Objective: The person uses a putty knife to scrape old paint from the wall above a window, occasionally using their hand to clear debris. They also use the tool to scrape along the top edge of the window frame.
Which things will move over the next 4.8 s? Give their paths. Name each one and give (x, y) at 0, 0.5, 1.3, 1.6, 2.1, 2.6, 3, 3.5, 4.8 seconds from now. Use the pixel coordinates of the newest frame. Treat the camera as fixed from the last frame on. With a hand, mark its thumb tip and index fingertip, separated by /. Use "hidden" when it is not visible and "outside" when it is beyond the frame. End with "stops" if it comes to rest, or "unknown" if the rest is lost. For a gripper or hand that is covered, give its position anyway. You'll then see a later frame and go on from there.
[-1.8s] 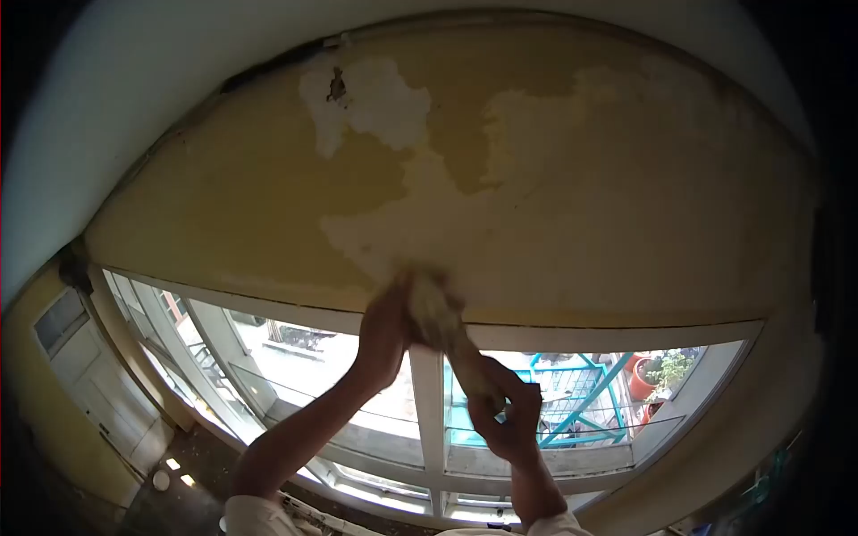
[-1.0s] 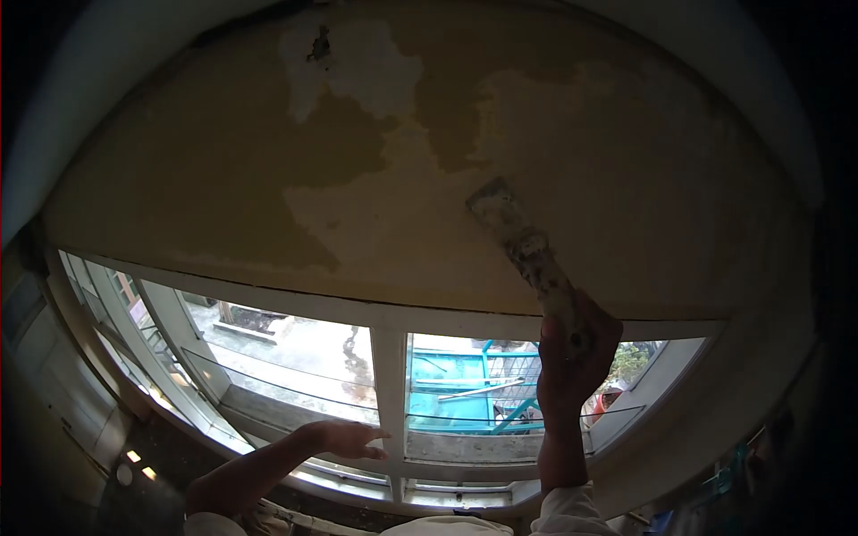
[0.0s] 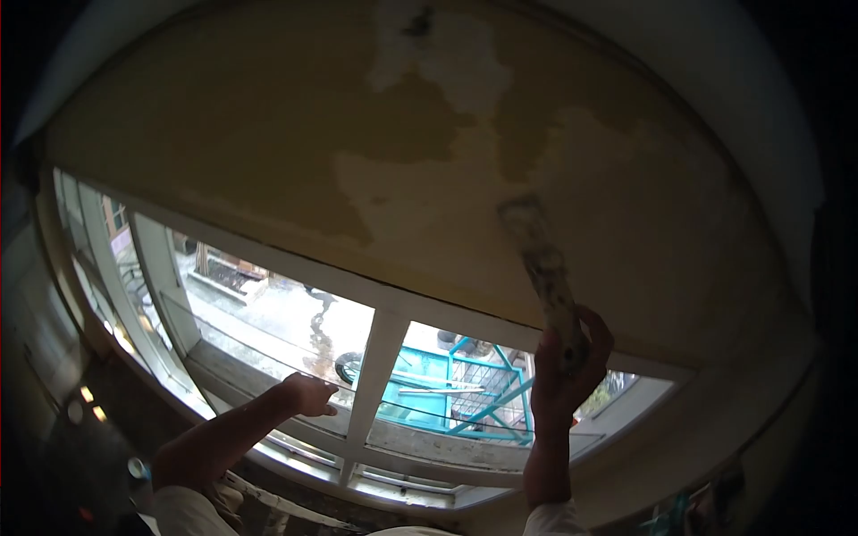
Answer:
paint-stained putty knife: (544, 271) (417, 260) (400, 252) (434, 289) (402, 280) (389, 279) (370, 259) (382, 260) (334, 275)
left hand: (337, 414)/(334, 389) (338, 417)/(337, 394) (365, 446)/(371, 420) (369, 433)/(375, 404) (370, 439)/(377, 412) (365, 435)/(370, 408) (368, 437)/(375, 410) (326, 291)/(293, 239) (223, 208)/(205, 181)
right hand: (541, 331)/(584, 303) (428, 313)/(439, 261) (407, 320)/(433, 269) (447, 340)/(461, 295) (419, 331)/(430, 290) (396, 322)/(411, 283) (378, 312)/(396, 267) (377, 307)/(395, 262) (335, 314)/(348, 275)

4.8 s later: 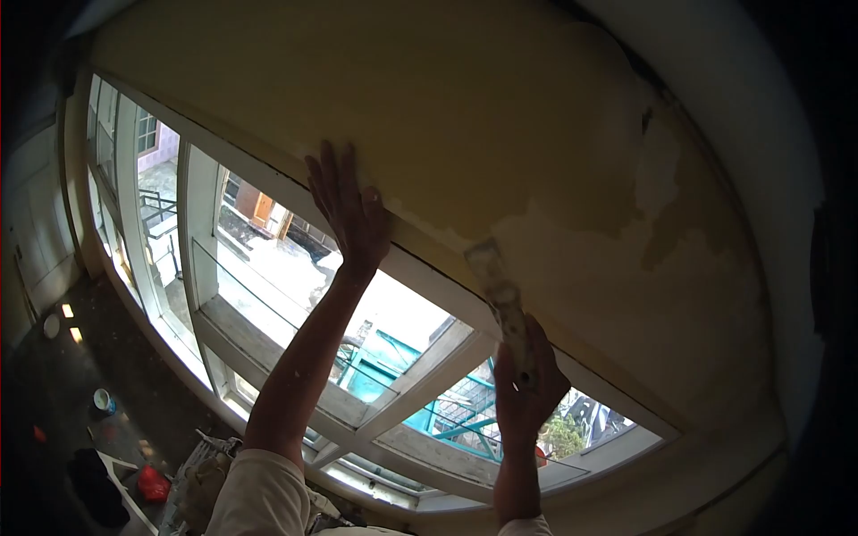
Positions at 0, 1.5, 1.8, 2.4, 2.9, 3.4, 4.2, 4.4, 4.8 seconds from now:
paint-stained putty knife: (505, 304) (556, 266) (538, 271) (517, 269) (517, 288) (506, 277) (562, 282) (566, 279) (569, 269)
right hand: (496, 341)/(523, 309) (557, 316)/(584, 280) (534, 315)/(560, 276) (524, 318)/(548, 280) (513, 333)/(540, 294) (510, 322)/(539, 286) (556, 331)/(575, 291) (551, 323)/(576, 284) (542, 311)/(562, 272)

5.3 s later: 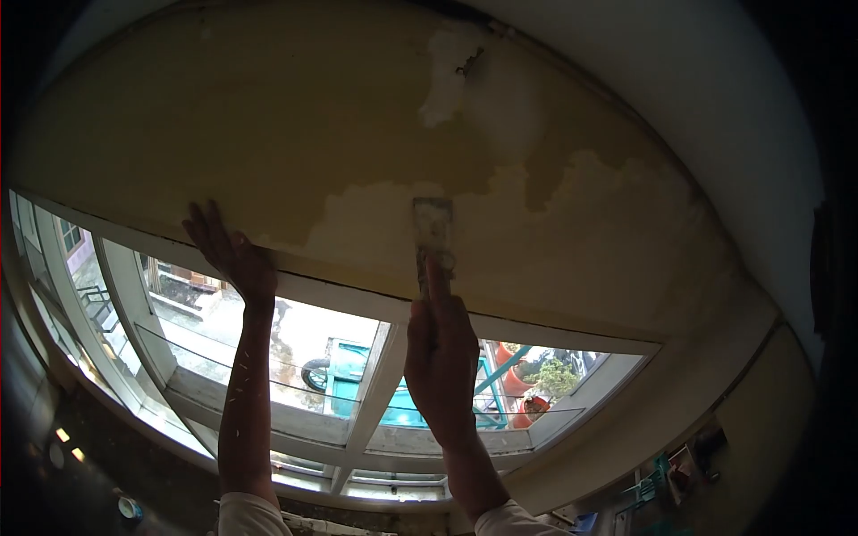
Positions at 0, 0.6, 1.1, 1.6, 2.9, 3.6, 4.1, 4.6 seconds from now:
paint-stained putty knife: (433, 260) (425, 259) (411, 239) (466, 237) (498, 231) (514, 224) (541, 204) (550, 193)
right hand: (419, 304)/(438, 252) (412, 302)/(430, 247) (399, 292)/(415, 239) (460, 286)/(477, 235) (501, 280)/(508, 240) (513, 269)/(519, 230) (551, 246)/(545, 211) (575, 229)/(557, 203)

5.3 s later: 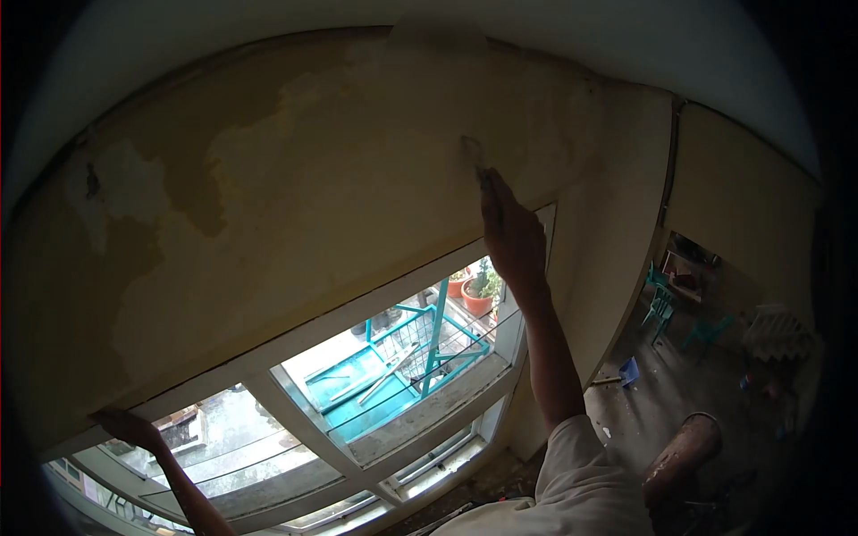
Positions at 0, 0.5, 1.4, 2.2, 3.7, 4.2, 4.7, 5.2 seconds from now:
paint-stained putty knife: (481, 172) (489, 177) (496, 182) (511, 196) (531, 204) (539, 189) (519, 239) (446, 376)
left hand: (111, 408)/(90, 411) (108, 406)/(86, 410) (110, 409)/(88, 409) (116, 409)/(92, 408) (126, 405)/(102, 405) (133, 397)/(108, 398) (109, 398)/(85, 404) (113, 406)/(84, 412)
right hand: (489, 195)/(494, 175) (491, 194)/(497, 176) (502, 203)/(508, 186) (517, 218)/(523, 200) (534, 220)/(539, 202) (541, 207)/(547, 188) (523, 261)/(531, 238) (444, 400)/(455, 369)

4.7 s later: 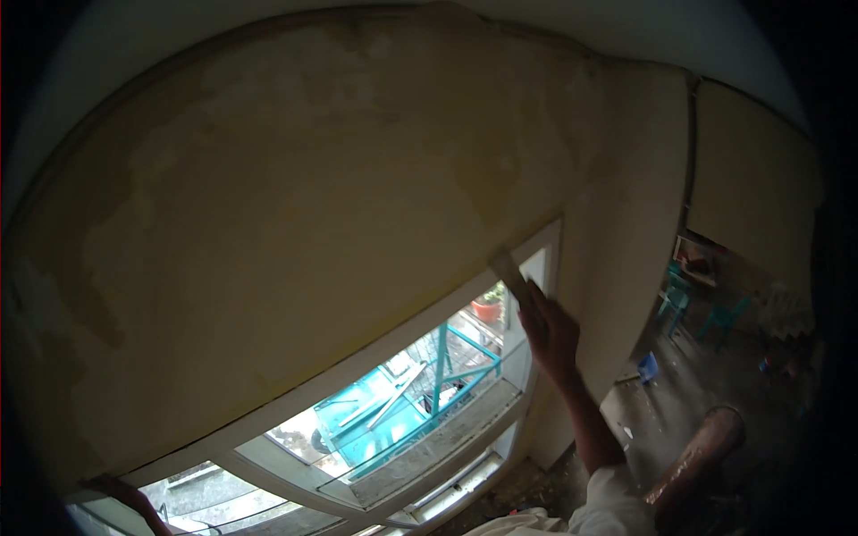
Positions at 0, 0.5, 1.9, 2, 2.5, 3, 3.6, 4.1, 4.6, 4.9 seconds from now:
paint-stained putty knife: (516, 283) (438, 436) (179, 171) (188, 195) (163, 325) (155, 376) (103, 395) (115, 400) (53, 372) (44, 368)
right hand: (522, 311)/(532, 281) (437, 462)/(448, 429) (209, 206)/(193, 145) (233, 237)/(205, 177) (217, 356)/(153, 316) (209, 404)/(146, 379) (142, 415)/(97, 399) (161, 427)/(112, 406) (70, 371)/(45, 366) (56, 366)/(37, 363)

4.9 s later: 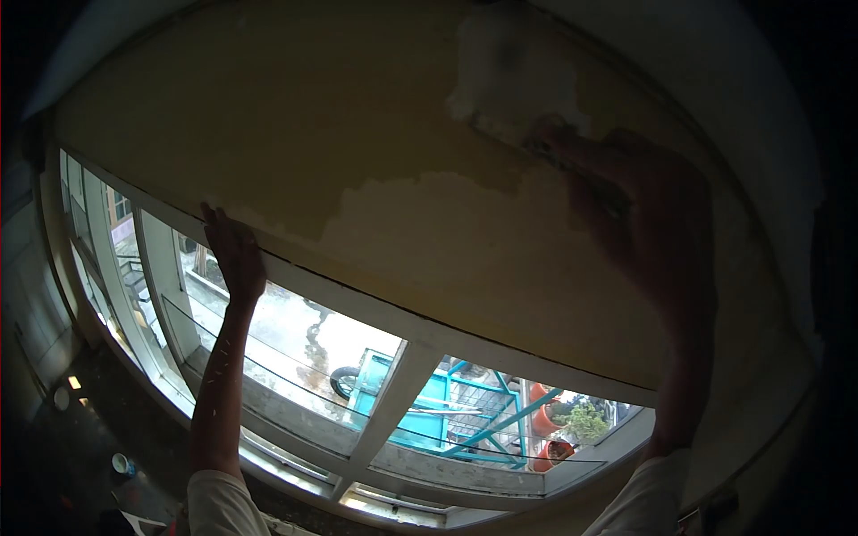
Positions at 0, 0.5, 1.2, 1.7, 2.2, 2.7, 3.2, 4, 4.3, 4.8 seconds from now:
paint-stained putty knife: (543, 141) (524, 120) (502, 88) (491, 71) (475, 58) (485, 53) (496, 61) (497, 57) (560, 98) (550, 98)
right hand: (582, 173)/(556, 132) (555, 149)/(534, 112) (546, 118)/(527, 83) (531, 101)/(518, 77) (504, 89)/(496, 70) (500, 80)/(497, 61) (513, 83)/(507, 63) (513, 100)/(515, 73) (572, 137)/(578, 99) (565, 142)/(564, 102)

